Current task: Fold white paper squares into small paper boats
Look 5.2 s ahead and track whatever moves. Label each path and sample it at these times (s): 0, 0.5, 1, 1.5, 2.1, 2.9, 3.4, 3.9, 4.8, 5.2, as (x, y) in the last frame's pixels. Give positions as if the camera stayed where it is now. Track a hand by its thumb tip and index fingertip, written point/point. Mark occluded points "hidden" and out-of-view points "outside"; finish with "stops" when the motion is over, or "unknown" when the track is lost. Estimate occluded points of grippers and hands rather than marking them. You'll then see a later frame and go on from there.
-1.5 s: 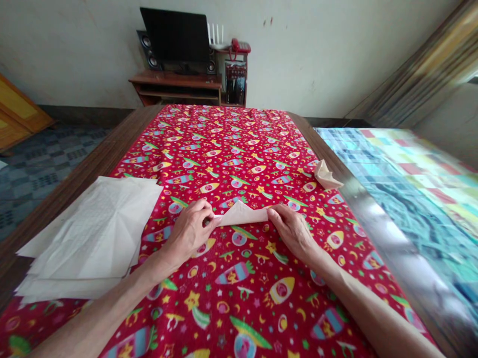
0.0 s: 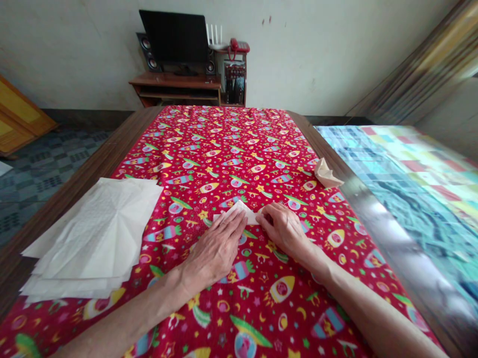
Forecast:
white folded paper: (242, 214) (239, 211) (239, 216) (238, 214) (237, 209) (226, 211) (237, 216) (235, 225) (239, 228) (239, 228)
left hand: (238, 242)/(250, 220) (241, 244)/(250, 223) (215, 244)/(228, 224) (227, 224)/(237, 213) (230, 220)/(238, 210) (232, 214)/(229, 189) (225, 219)/(226, 189) (226, 219)/(236, 212) (226, 233)/(239, 223) (228, 241)/(238, 237)
right hand: (260, 215)/(264, 222) (249, 243)/(235, 224) (260, 249)/(251, 225) (242, 224)/(243, 220) (244, 220)/(242, 222) (238, 225)/(233, 223) (247, 214)/(244, 211) (247, 225)/(239, 217) (255, 226)/(248, 219) (254, 227)/(246, 218)

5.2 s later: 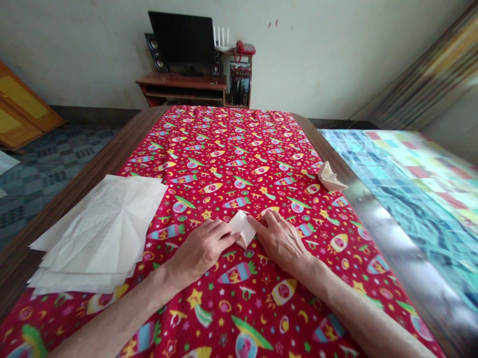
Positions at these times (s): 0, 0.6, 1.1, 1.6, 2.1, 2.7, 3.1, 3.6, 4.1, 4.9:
left hand: (231, 241)/(241, 238) (235, 243)/(241, 236) (237, 240)/(245, 218) (234, 242)/(243, 232) (232, 226)/(231, 232) (230, 227)/(226, 231) (230, 224)/(224, 229) (235, 231)/(244, 218) (236, 244)/(248, 226) (233, 225)/(226, 229)
right hand: (257, 229)/(249, 220) (255, 233)/(246, 223) (250, 238)/(244, 234) (251, 238)/(244, 235) (251, 227)/(253, 232) (250, 221)/(255, 229) (249, 222)/(255, 228) (248, 221)/(255, 227) (252, 223)/(259, 228) (253, 223)/(258, 227)

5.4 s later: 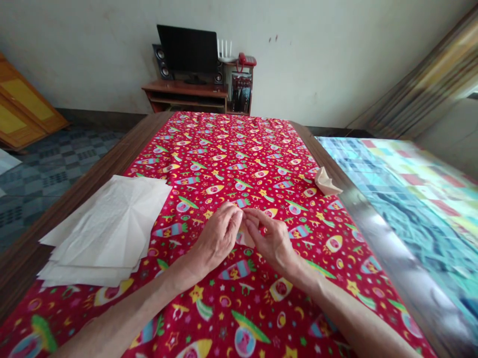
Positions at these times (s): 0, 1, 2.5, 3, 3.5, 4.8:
white folded paper: (243, 230) (239, 227) (238, 222) (238, 221) (235, 221) (235, 216)
left hand: (240, 212)/(243, 220) (228, 235)/(239, 233) (233, 238)/(239, 229) (232, 235)/(235, 234) (228, 224)/(222, 231) (233, 244)/(243, 224)
right hand: (248, 222)/(243, 213) (251, 227)/(246, 228) (248, 236)/(239, 235) (248, 235)/(241, 237) (244, 220)/(249, 226) (246, 236)/(232, 225)

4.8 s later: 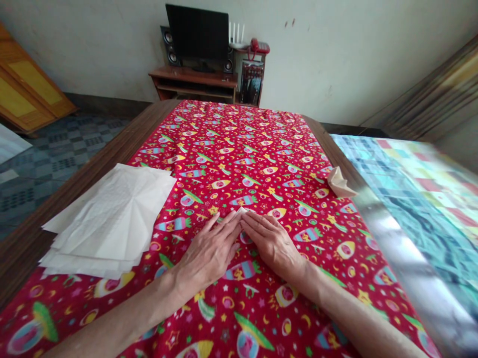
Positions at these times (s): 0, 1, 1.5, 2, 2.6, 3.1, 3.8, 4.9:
left hand: (238, 243)/(249, 223) (239, 226)/(233, 221) (243, 216)/(238, 216) (233, 216)/(237, 210) (233, 229)/(241, 225) (231, 236)/(240, 230) (233, 221)/(229, 225) (237, 223)/(233, 220)
right hand: (252, 235)/(238, 223) (250, 228)/(250, 225) (249, 217)/(251, 223) (252, 219)/(249, 218) (253, 227)/(244, 220) (251, 231)/(242, 227) (248, 221)/(251, 225) (245, 224)/(250, 233)

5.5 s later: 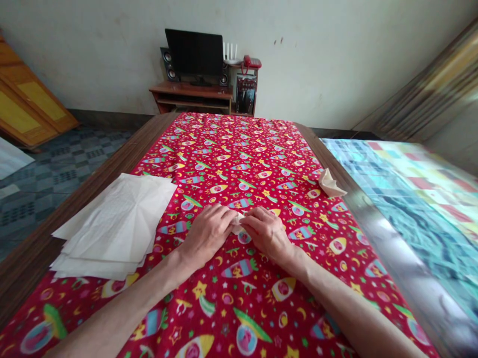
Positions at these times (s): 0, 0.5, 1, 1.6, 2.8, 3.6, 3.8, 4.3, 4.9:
white folded paper: (238, 224) (235, 222) (235, 224) (235, 223) (235, 226) (237, 211) (240, 206) (238, 216) (247, 216)
left hand: (236, 223)/(237, 222) (230, 227)/(231, 230) (228, 221)/(225, 226) (230, 221)/(221, 224) (234, 216)/(230, 220) (223, 201)/(222, 205) (221, 200)/(219, 203) (217, 212)/(218, 216) (244, 237)/(250, 219)
right hand: (245, 224)/(241, 225) (243, 227)/(240, 228) (242, 220)/(245, 225) (241, 220)/(246, 224) (240, 226)/(243, 221) (253, 207)/(253, 211) (260, 202)/(259, 208) (258, 210)/(258, 215) (258, 210)/(257, 207)

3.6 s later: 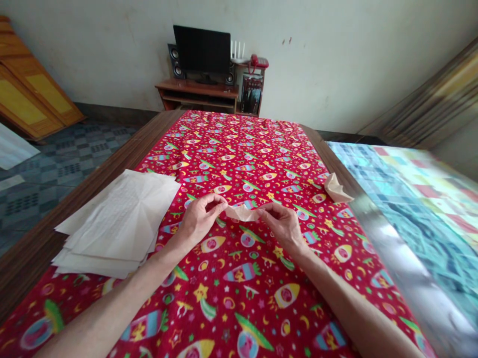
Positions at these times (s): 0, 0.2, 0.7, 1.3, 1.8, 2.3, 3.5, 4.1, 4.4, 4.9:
white folded paper: (241, 213) (245, 208) (241, 218) (251, 218) (247, 218) (244, 219) (244, 224) (241, 222) (245, 232) (247, 234)
left hand: (228, 203)/(226, 206) (225, 202)/(223, 204) (220, 212)/(221, 217) (248, 240)/(254, 222) (241, 240)/(249, 221) (226, 230)/(233, 222) (230, 210)/(238, 202) (240, 216)/(238, 225) (243, 221)/(243, 230) (239, 227)/(249, 221)
right hand: (258, 210)/(257, 214) (265, 205)/(264, 210) (262, 212)/(262, 217) (262, 213)/(261, 210) (255, 242)/(247, 221) (259, 229)/(252, 223) (253, 237)/(259, 238) (247, 240)/(250, 240) (250, 227)/(249, 230) (254, 227)/(254, 235)

